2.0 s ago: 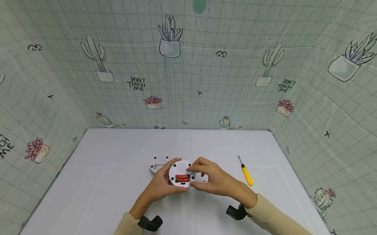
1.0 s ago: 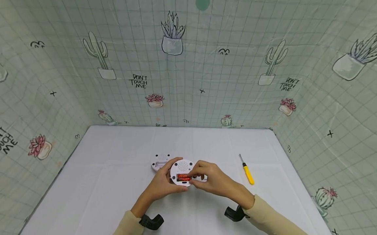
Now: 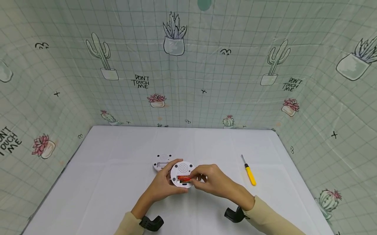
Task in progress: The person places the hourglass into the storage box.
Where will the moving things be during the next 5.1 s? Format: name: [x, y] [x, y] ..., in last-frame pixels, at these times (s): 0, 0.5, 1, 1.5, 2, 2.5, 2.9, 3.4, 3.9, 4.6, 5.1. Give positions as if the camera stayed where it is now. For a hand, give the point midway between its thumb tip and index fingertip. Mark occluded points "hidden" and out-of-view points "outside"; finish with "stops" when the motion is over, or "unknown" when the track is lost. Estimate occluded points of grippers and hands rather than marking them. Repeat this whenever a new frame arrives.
red battery: [186, 180] [187, 180] [190, 180] [199, 173] [208, 160] [209, 162] stops
right hand: [193, 180] [192, 180] [195, 181] [204, 174] [212, 160] [212, 161] [212, 164] [211, 164] [212, 162] [209, 155] [197, 164]

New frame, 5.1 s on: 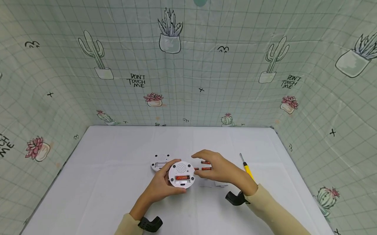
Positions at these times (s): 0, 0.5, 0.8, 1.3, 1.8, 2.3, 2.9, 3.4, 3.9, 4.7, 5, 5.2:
round white electronic timer: [181, 175] [182, 175] [182, 175] [182, 175] [181, 174] [180, 175] [179, 175] [175, 176] [171, 175] stops
red battery: [182, 178] [183, 177] [182, 178] [182, 178] [182, 177] [182, 177] [186, 173] [191, 162] [192, 158] [193, 165] stops
left hand: [185, 173] [186, 173] [186, 173] [186, 173] [185, 173] [184, 172] [183, 173] [178, 174] [174, 174] stops
right hand: [195, 164] [191, 175] [191, 177] [188, 177] [186, 177] [187, 178] [192, 173] [196, 163] [196, 159] [197, 164] stops

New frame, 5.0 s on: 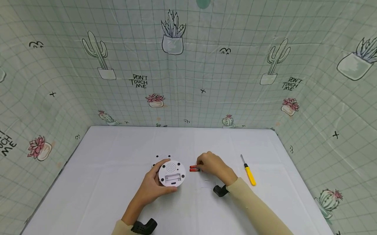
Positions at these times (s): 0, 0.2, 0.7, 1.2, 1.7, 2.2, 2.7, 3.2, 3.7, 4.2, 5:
round white electronic timer: [172, 174] [173, 174] [172, 174] [174, 174] [177, 173] [180, 173] [183, 175] [184, 175] [184, 173] [183, 172] [169, 180]
left hand: [175, 172] [176, 172] [176, 172] [177, 172] [180, 171] [184, 172] [186, 173] [187, 173] [185, 172] [181, 172] [167, 179]
right hand: [199, 165] [198, 165] [199, 165] [198, 159] [202, 160] [198, 165] [193, 173] [192, 173] [192, 172] [192, 172] [177, 179]

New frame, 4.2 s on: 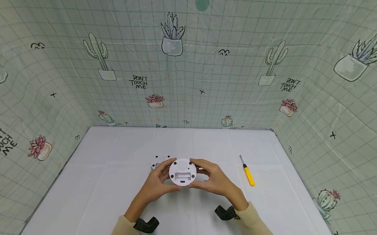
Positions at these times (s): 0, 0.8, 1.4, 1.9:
round white electronic timer: [183, 172] [168, 180] [162, 186] [159, 187]
left hand: [180, 172] [166, 179] [161, 186] [158, 186]
right hand: [191, 171] [176, 179] [170, 185] [166, 185]

